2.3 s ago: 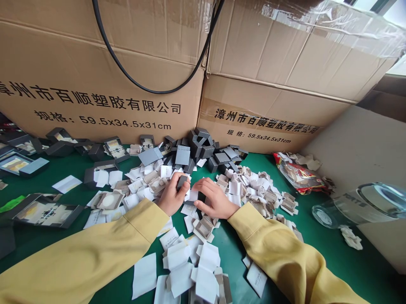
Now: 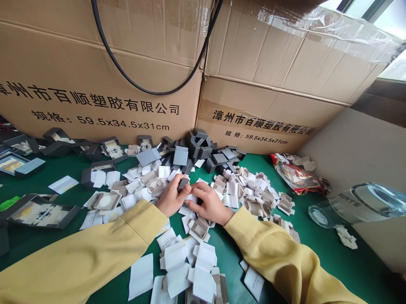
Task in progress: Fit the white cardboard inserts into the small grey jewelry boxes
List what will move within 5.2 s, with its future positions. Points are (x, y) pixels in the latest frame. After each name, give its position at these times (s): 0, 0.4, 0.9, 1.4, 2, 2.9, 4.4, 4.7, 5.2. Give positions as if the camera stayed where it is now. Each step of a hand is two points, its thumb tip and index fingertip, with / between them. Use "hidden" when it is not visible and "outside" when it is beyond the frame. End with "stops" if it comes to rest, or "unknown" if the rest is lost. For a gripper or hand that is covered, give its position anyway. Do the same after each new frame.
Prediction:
small grey jewelry box: (183, 185) (184, 185) (183, 186) (181, 184) (182, 187) (196, 176) (201, 181) stops
white cardboard insert: (191, 198) (191, 200) hidden hidden (189, 197) (195, 188) (195, 194) (194, 196) (191, 196)
left hand: (191, 184)/(188, 184) (190, 186)/(187, 184) (190, 185)/(188, 183) (188, 183)/(186, 182) (185, 194)/(188, 179) (191, 183)/(190, 187) (197, 190)/(193, 194) (195, 188)/(193, 189) (195, 187)/(193, 188)
right hand: (187, 202)/(185, 195) (187, 203)/(184, 199) (185, 204)/(186, 202) (184, 207)/(185, 201) (191, 188)/(189, 189) (199, 180)/(196, 181) (200, 183)/(199, 181) (198, 183)/(197, 183) (197, 184)/(195, 181)

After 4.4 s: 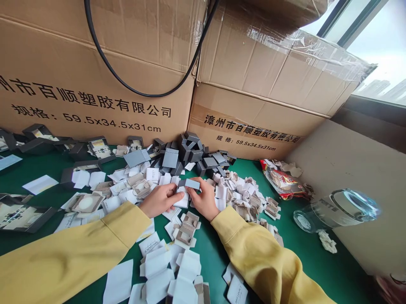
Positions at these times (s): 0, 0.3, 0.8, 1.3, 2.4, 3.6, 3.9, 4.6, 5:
left hand: (185, 194)/(180, 197) (183, 191)/(181, 192) (183, 190)/(181, 192) (182, 189)/(182, 190) (182, 186)/(182, 188) (181, 193)/(183, 188) stops
right hand: (188, 186)/(187, 184) (186, 187)/(186, 186) (185, 188)/(184, 185) (184, 188)/(183, 180) (185, 185)/(186, 186) (182, 190)/(182, 189) (181, 192)/(181, 189) (181, 194)/(180, 189) (181, 195)/(181, 191)

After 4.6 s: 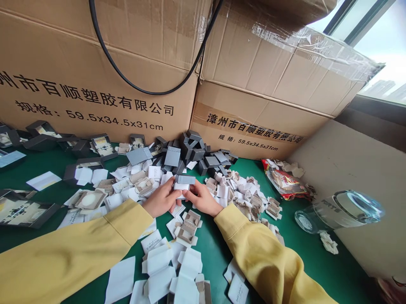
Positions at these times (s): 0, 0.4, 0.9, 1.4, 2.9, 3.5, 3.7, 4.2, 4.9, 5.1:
small grey jewelry box: (184, 182) (184, 184) (184, 183) (188, 182) (185, 181) (184, 183) (183, 182) (187, 182) (191, 199) (189, 198)
white cardboard insert: (181, 196) (180, 197) (181, 196) (181, 192) (182, 193) (183, 185) (182, 183) hidden hidden hidden
left hand: (181, 190)/(183, 186) (181, 192)/(184, 186) (181, 191)/(183, 187) (180, 194)/(183, 189) (182, 186)/(182, 188) (181, 183)/(184, 182) (180, 180)/(184, 186) (180, 185)/(183, 173) (182, 199)/(191, 185) (182, 201)/(190, 182)
right hand: (183, 192)/(182, 188) (183, 194)/(183, 189) (183, 192)/(184, 182) (186, 188)/(187, 181) (185, 189)/(187, 188) (189, 181)/(191, 187) (190, 180)/(192, 189) (189, 186)/(193, 187) (185, 194)/(186, 193) (184, 197)/(184, 195)

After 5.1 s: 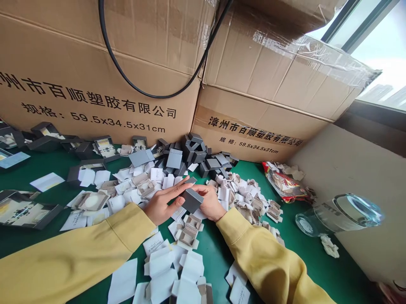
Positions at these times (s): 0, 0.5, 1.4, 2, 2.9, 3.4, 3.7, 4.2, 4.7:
small grey jewelry box: (192, 200) (189, 205) (186, 199) (169, 152) (151, 148) stops
small grey jewelry box: (141, 158) (141, 158) (141, 158) hidden hidden (145, 160) (168, 167) (179, 188) (181, 185)
left hand: (184, 203)/(193, 184) (190, 217)/(192, 186) (187, 210)/(186, 188) (168, 158)/(166, 145) unknown
right hand: (186, 199)/(187, 197) (184, 200)/(189, 200) (190, 193)/(190, 192) (191, 190)/(186, 188) (189, 191)/(184, 190) (189, 190)/(184, 190) (190, 190)/(187, 181) (190, 198)/(189, 185) (183, 206)/(181, 195)

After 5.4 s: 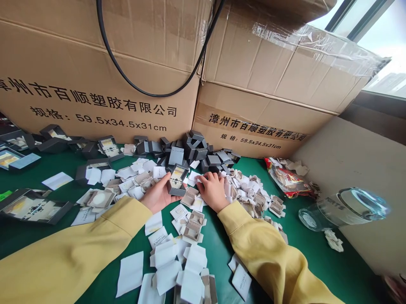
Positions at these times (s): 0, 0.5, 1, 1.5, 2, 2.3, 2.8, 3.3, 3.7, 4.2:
small grey jewelry box: (178, 180) (178, 180) (182, 185) (185, 190) stops
white cardboard insert: hidden (203, 182) (192, 185) (184, 194) stops
left hand: (172, 174)/(182, 174) (172, 174)/(182, 174) (178, 179)/(180, 173) (181, 182)/(182, 175) stops
right hand: (199, 183)/(197, 179) (199, 179)/(198, 180) (196, 190)/(189, 188) (192, 189)/(187, 186) (191, 191)/(187, 188) (190, 191)/(187, 187) (187, 189)/(186, 184) (186, 189)/(185, 185) (186, 189)/(186, 183) (184, 193)/(185, 185)

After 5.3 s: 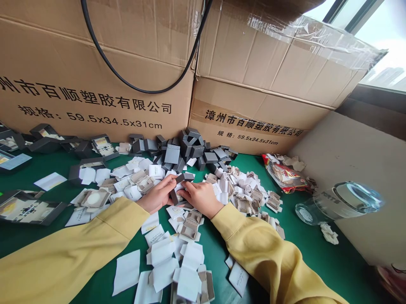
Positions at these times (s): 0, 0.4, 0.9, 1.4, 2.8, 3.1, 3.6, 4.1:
small grey jewelry box: (181, 188) (181, 188) (182, 188) (167, 178) (169, 179) (170, 180) (178, 184) (179, 187)
white cardboard insert: (180, 194) (180, 194) (180, 194) (166, 180) (168, 180) (169, 181) (177, 185) (178, 187)
flat white cardboard piece: (191, 162) (191, 162) (191, 162) (191, 162) (194, 164) (194, 166) (192, 177) (195, 178)
left hand: (178, 181)/(181, 180) (180, 182)/(184, 179) (180, 182)/(185, 179) (160, 172)/(172, 170) (163, 173)/(175, 174) (165, 173)/(177, 175) (173, 177)/(181, 175) (173, 178)/(184, 178)
right hand: (179, 191)/(186, 189) (180, 190)/(188, 191) (179, 191)/(188, 191) (195, 177)/(195, 178) (193, 170)/(191, 169) (200, 166)/(197, 161) (197, 178)/(198, 175) (200, 182)/(194, 176)

